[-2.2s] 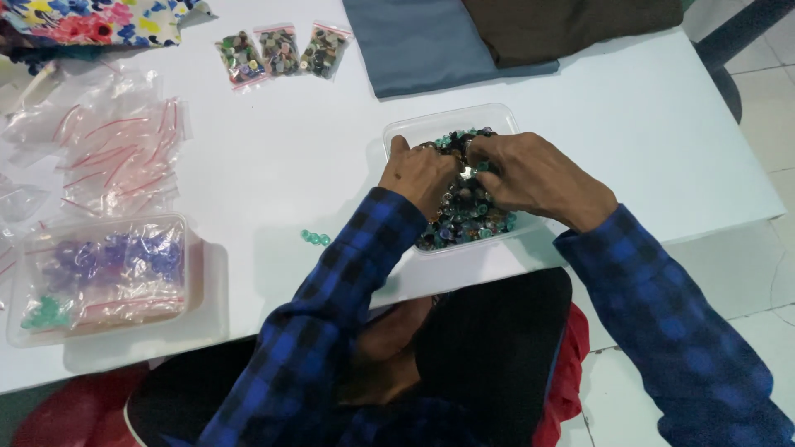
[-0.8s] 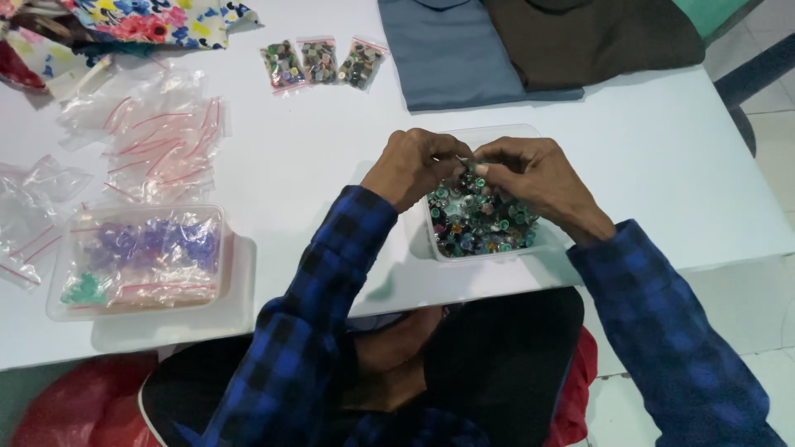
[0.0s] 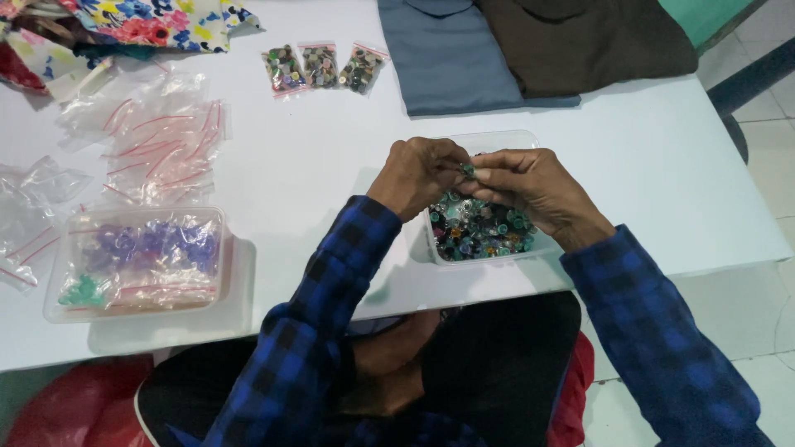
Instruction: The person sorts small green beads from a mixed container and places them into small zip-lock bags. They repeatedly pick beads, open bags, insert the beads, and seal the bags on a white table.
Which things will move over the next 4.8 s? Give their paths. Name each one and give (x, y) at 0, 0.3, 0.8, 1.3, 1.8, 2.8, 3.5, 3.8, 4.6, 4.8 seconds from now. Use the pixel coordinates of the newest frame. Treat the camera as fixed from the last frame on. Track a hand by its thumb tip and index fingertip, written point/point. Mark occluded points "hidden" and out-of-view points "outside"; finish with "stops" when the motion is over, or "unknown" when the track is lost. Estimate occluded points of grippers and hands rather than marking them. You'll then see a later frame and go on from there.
left hand: (461, 177)/(471, 161) (466, 184)/(475, 170) (463, 182)/(466, 173) (458, 185)/(466, 171) (446, 201)/(459, 201) (456, 190)/(455, 187) (320, 260)/(316, 253) (317, 259)/(301, 232) (322, 253)/(314, 220) (344, 245)/(346, 224)
right hand: (478, 176)/(469, 164) (478, 185)/(475, 172) (474, 181)/(469, 171) (461, 203)/(469, 194) (493, 184)/(489, 171) (473, 181)/(469, 166) (328, 264)/(322, 257) (324, 267)/(322, 240) (331, 260)/(323, 233) (391, 270)/(396, 252)

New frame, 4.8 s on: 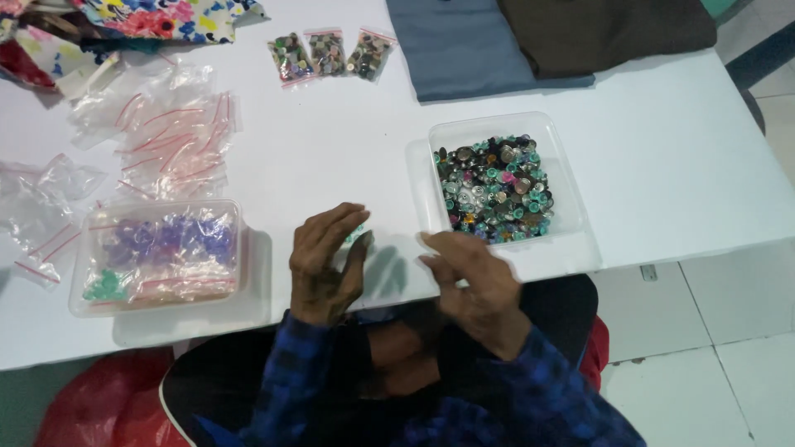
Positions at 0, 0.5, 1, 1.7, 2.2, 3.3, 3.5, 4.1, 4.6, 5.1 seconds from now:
left hand: (366, 234)/(368, 213) (455, 188)/(454, 184) (473, 168)/(467, 166) (457, 161)/(460, 154) (454, 163)/(458, 154) (348, 248)/(329, 220) (346, 240)/(337, 215) (318, 243)/(313, 220) (268, 203)/(251, 177) (265, 206)/(258, 185)
right hand: (416, 257)/(422, 239) (462, 206)/(462, 200) (481, 165)/(469, 175) (463, 207)/(467, 207) (471, 174)/(468, 160) (354, 247)/(356, 216) (350, 246)/(350, 219) (345, 239)/(340, 222) (234, 141)/(235, 121) (230, 117)/(217, 117)

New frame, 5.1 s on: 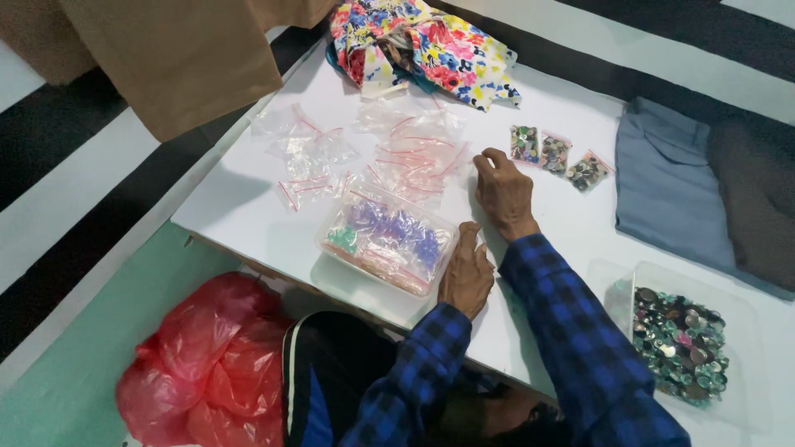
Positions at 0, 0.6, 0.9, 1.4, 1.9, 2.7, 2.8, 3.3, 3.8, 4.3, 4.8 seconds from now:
small clear zip-lock bag: (457, 168) (507, 199) (548, 234) (620, 277) (571, 306) (555, 358) (555, 363) (539, 355) (518, 302) (524, 296) (516, 288)
left hand: (482, 246)/(482, 227) (508, 246)/(481, 221) (531, 244)/(507, 222) (621, 269)/(614, 273) (547, 303)/(577, 261) (543, 385)/(538, 373) (537, 370)/(535, 367) (527, 353)/(518, 349) (509, 304)/(505, 280) (524, 297)/(523, 280) (518, 292)/(518, 273)
right hand: (484, 169)/(476, 164) (539, 210)/(539, 190) (583, 248)/(584, 227) (639, 293)/(635, 251) (604, 324)/(577, 321) (588, 392)/(575, 377) (577, 394)/(572, 375) (582, 380)/(558, 360) (545, 338)/(556, 313) (548, 317)/(548, 308) (549, 295)/(547, 266)

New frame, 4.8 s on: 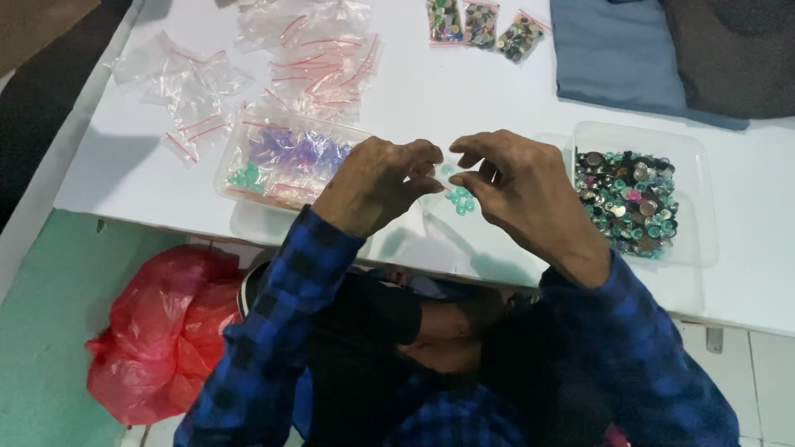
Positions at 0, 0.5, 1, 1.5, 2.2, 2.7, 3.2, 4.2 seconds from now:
small clear zip-lock bag: (435, 181) (418, 181) (422, 178) (426, 177) (422, 178) (421, 177) (427, 176) (432, 177)
bunch of green beads: (461, 199) (457, 196) (453, 196) (453, 196) (416, 198) (414, 197) (422, 195) (427, 195)
left hand: (438, 186)/(433, 164) (412, 180)/(412, 157) (421, 180)/(418, 156) (424, 177)/(423, 152) (420, 176)/(417, 153) (419, 176)/(417, 153) (428, 174)/(424, 148) (430, 176)/(428, 152)
right hand: (461, 178)/(450, 146) (470, 201)/(466, 184) (482, 183)/(484, 173) (456, 155)/(456, 134) (473, 193)/(464, 186) (468, 193)/(457, 191) (441, 161)/(435, 139) (442, 159)/(433, 145)

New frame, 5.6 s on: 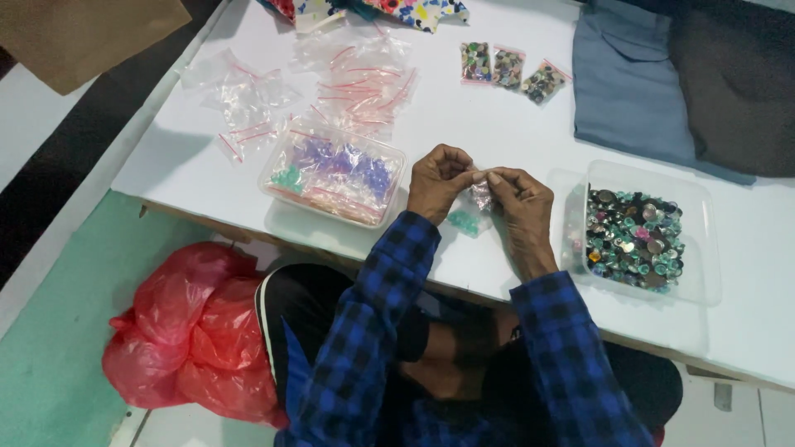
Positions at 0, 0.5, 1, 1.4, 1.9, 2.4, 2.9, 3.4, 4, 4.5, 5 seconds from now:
small clear zip-lock bag: (472, 202) (486, 193) (421, 190) (332, 180) (333, 187) stops
bunch of green beads: (463, 222) (477, 217) (398, 214) (330, 205) stops
left hand: (483, 173)/(471, 158) (491, 205)/(481, 172) (413, 204)/(392, 179) (325, 186)/(296, 166) (322, 186)/(314, 173) (330, 184)/(318, 171) (333, 185)/(323, 158) (622, 227)/(643, 217) (610, 202)/(621, 199) (606, 204)/(603, 207) (611, 208)/(618, 205)
right hand: (492, 176)/(491, 172) (509, 172)/(511, 169) (441, 167)/(445, 168) (328, 149)/(336, 129) (317, 182)/(311, 157) (324, 180)/(318, 152) (362, 164)/(363, 148) (670, 229)/(651, 218) (629, 250)/(629, 239) (651, 245)/(641, 232) (641, 252)/(637, 251)

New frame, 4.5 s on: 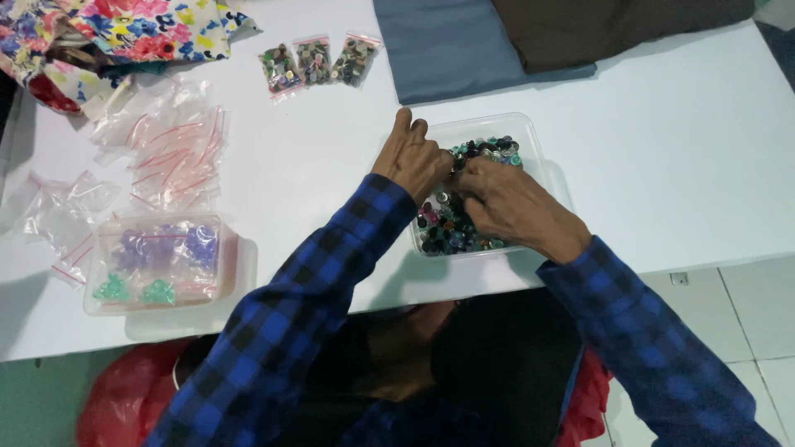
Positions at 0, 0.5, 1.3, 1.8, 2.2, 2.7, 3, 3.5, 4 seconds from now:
few green beads: hidden hidden hidden hidden hidden (412, 177) (374, 190) (283, 243) (301, 229)
left hand: (423, 168)/(425, 171) (426, 171)/(429, 166) (420, 153)/(424, 139) (411, 153)/(421, 146) (420, 153)/(422, 145) (417, 186)/(413, 167) (376, 194)/(368, 180) (293, 244)/(278, 236) (304, 235)/(295, 221)
right hand: (466, 197)/(455, 187) (458, 209)/(461, 206) (432, 180)/(435, 177) (446, 196)/(440, 187) (436, 180)/(427, 180) (421, 175)/(416, 171) (394, 189)/(383, 176) (289, 250)/(282, 229) (309, 234)/(298, 215)

